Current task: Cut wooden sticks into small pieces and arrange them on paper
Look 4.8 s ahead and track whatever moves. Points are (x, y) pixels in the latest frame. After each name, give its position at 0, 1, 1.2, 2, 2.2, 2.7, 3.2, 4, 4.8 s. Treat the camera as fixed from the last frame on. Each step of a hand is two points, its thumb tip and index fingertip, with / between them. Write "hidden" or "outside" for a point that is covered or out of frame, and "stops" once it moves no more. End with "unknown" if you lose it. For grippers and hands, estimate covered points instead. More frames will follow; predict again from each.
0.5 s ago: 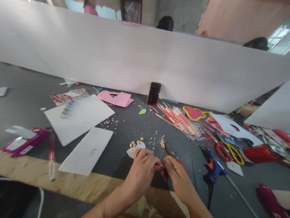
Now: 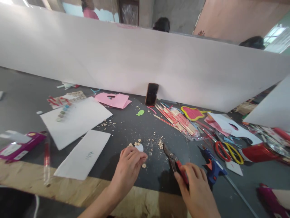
red-handled pruning shears: (175, 162) (176, 160) (170, 167) (163, 166) (163, 167) (166, 171) (167, 168) (166, 166) (165, 169)
small wooden stick piece: hidden (149, 160) (148, 154) (147, 155) (147, 156) (152, 159) (153, 156) stops
left hand: (144, 157)/(146, 159) (145, 160)/(149, 162) (145, 155)/(149, 157) (148, 157)/(149, 164) (148, 157)/(148, 165) (152, 162)/(152, 172) (152, 159)/(155, 167) (152, 157)/(155, 163) (152, 158)/(155, 166)
right hand: (175, 173)/(179, 168) (176, 176)/(173, 170) (169, 183)/(165, 174) (177, 185)/(166, 169) (175, 184)/(167, 172) (169, 182)/(169, 168) (172, 179)/(172, 163) (171, 179)/(170, 165) (169, 182)/(168, 169)

